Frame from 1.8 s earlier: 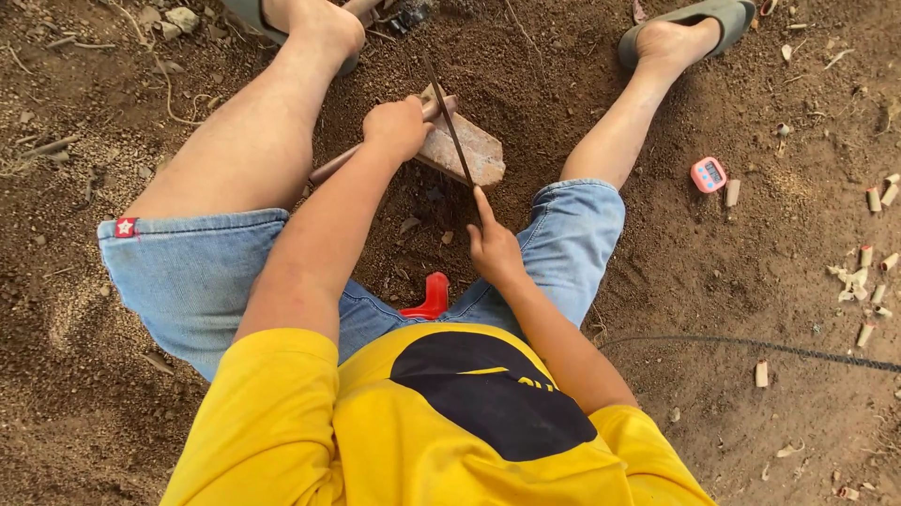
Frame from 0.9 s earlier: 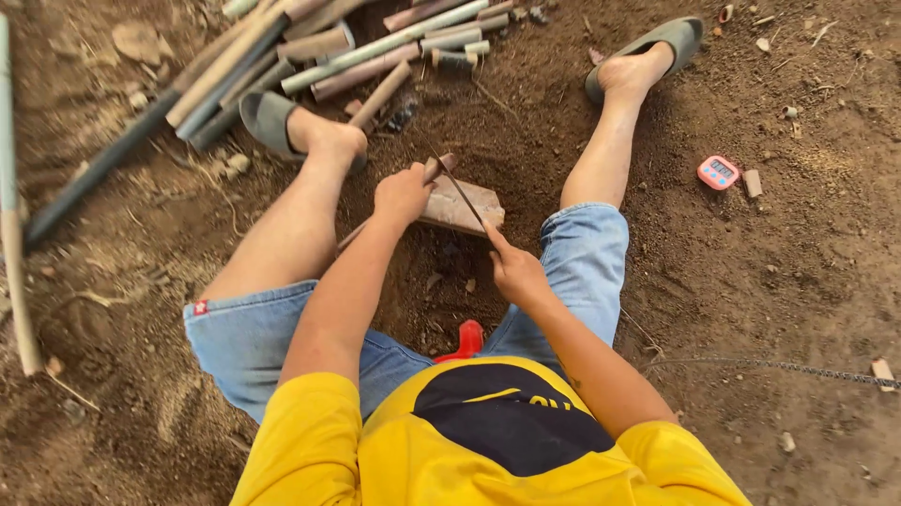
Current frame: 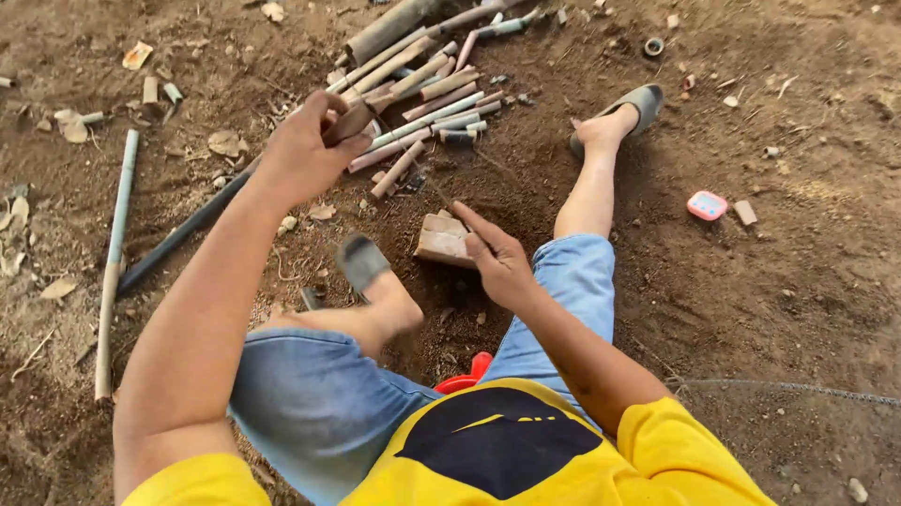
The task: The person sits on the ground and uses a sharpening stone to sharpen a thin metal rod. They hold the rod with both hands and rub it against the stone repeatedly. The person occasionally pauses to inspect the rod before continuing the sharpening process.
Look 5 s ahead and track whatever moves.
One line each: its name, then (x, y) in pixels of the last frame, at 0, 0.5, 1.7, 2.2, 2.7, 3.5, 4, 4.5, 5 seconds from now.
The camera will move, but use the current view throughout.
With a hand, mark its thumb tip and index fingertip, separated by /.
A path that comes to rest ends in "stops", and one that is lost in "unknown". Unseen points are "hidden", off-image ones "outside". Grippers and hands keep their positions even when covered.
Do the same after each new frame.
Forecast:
thin dark metal saw blade: (429, 184) (455, 165) (441, 227) (434, 197) (427, 199) (423, 199) (416, 191) (419, 191) (415, 183)
brownish plastic pipe: (342, 126) (385, 108) (398, 178) (400, 179) (398, 193) (389, 185) (380, 174) (386, 180) (390, 179)
left hand: (367, 145)/(352, 122) (408, 128)/(401, 111) (413, 189)/(410, 190) (414, 186)/(404, 196) (417, 208)/(405, 211) (400, 200)/(391, 196) (404, 170)/(390, 190) (404, 172)/(397, 202) (409, 176)/(404, 202)
right hand: (467, 236)/(458, 206) (514, 243)/(509, 218) (476, 293)/(466, 287) (494, 268)/(479, 261) (482, 266)/(471, 252) (487, 277)/(475, 256) (481, 266)/(469, 245) (482, 263)/(469, 242) (476, 259)/(463, 249)

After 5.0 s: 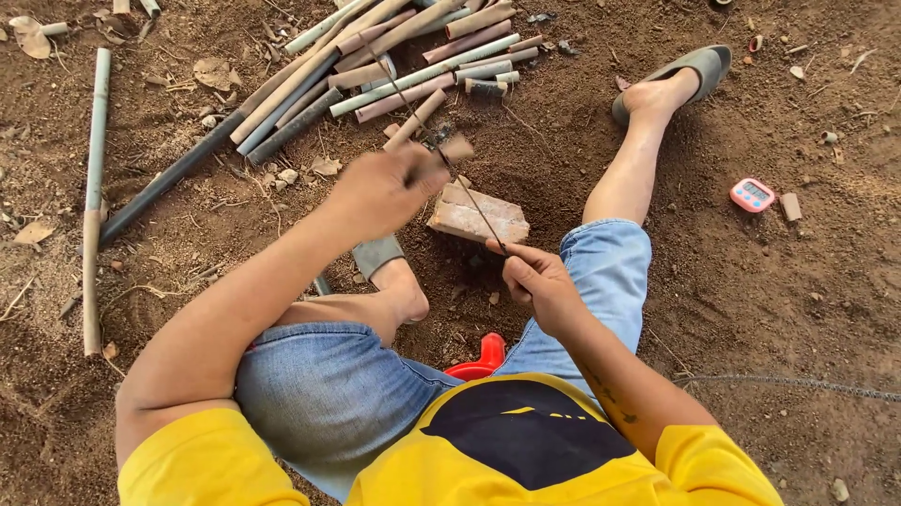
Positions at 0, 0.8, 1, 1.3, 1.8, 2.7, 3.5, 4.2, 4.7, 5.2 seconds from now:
thin dark metal saw blade: (445, 160) (457, 177) (452, 170) (460, 171) (450, 171) (462, 198) (464, 198) (458, 191) (450, 210) (445, 188)
brownish plastic pipe: (422, 166) (431, 178) (423, 157) (437, 174) (421, 163) (434, 185) (436, 199) (434, 189) (438, 201) (426, 188)
left hand: (447, 166)/(435, 192) (456, 182)/(432, 187) (441, 161)/(427, 170) (461, 178)/(436, 191) (438, 165)/(429, 176) (453, 187)/(433, 196) (465, 195)/(442, 221) (453, 183)/(425, 204) (455, 208)/(429, 215) (451, 186)/(420, 208)
right hand: (508, 259)/(494, 243) (508, 274)/(489, 260) (510, 275)/(491, 258) (511, 269)/(492, 254) (506, 280)/(486, 267) (496, 299)/(479, 291) (494, 294)/(476, 286) (496, 293)/(479, 285) (488, 295)/(478, 280) (498, 279)/(488, 252)

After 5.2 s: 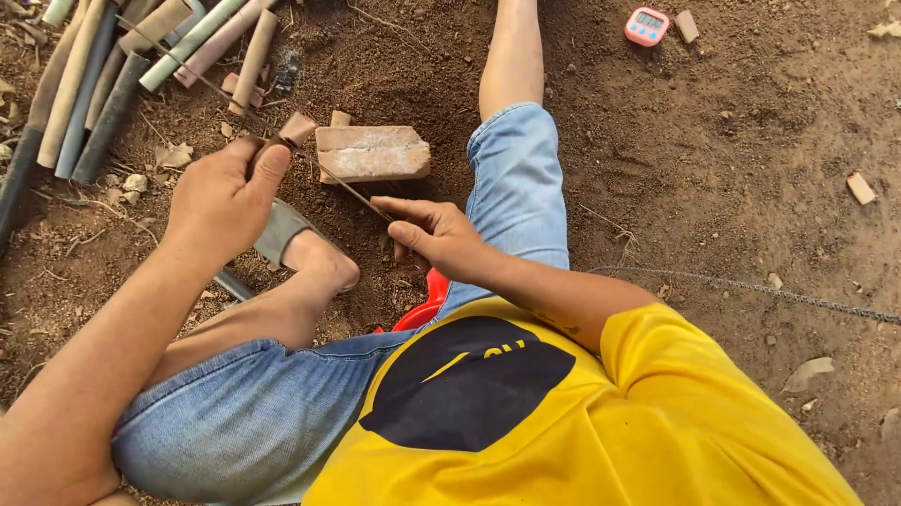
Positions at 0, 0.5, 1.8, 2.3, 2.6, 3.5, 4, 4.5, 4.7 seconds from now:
thin dark metal saw blade: (289, 146) (278, 138) (328, 147) (319, 144) (319, 145) (313, 149) (308, 138) (298, 149) (302, 146)
brownish plastic pipe: (262, 155) (237, 143) (266, 138) (261, 161) (262, 164) (266, 174) (275, 176) (243, 154) (255, 154)
left hand: (286, 144)/(271, 179) (259, 136)/(257, 158) (289, 141)/(285, 161) (280, 145)/(278, 184) (288, 161)/(272, 180) (299, 174)/(284, 191) (311, 176)/(284, 191) (269, 163)/(261, 175) (276, 170)/(267, 173)
right hand: (392, 227)/(373, 200) (398, 234)/(378, 202) (417, 236)/(396, 210) (419, 235)/(396, 213) (418, 233)/(395, 214) (405, 223)/(380, 209) (401, 218)/(374, 202) (397, 224)/(374, 207) (397, 215)/(378, 199)

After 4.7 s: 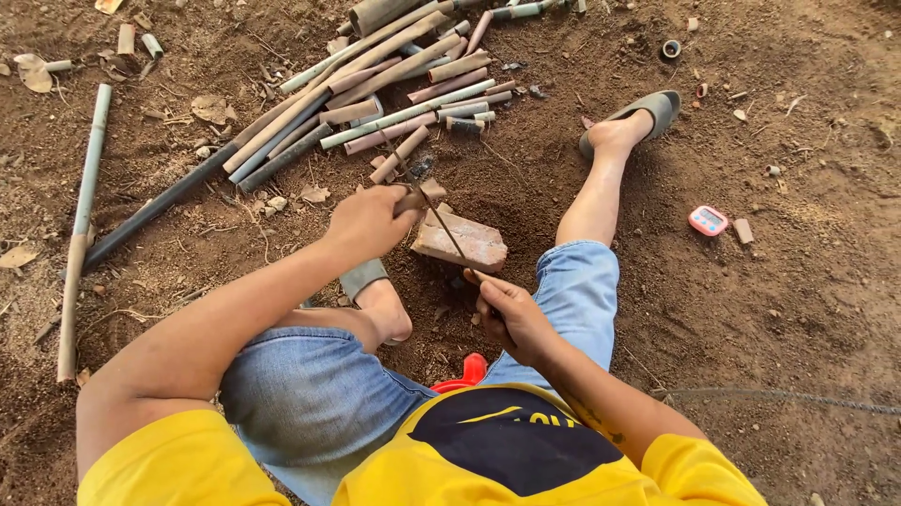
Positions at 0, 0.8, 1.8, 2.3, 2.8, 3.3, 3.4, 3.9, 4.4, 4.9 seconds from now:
thin dark metal saw blade: (434, 211) (428, 214) (436, 198) (439, 204) (448, 208) (441, 195) (439, 201) (454, 213) (455, 210) (445, 204)
brownish plastic pipe: (407, 204) (398, 201) (412, 194) (413, 200) (431, 221) (424, 210) (411, 194) (428, 206) (436, 216) (422, 207)
left hand: (417, 218)/(406, 219) (410, 228)/(394, 221) (421, 214)/(410, 202) (424, 219)/(412, 211) (436, 240)/(426, 228) (426, 229)/(422, 227) (417, 210)/(411, 197) (438, 205)/(429, 217) (446, 214)/(430, 226) (435, 204)/(424, 223)

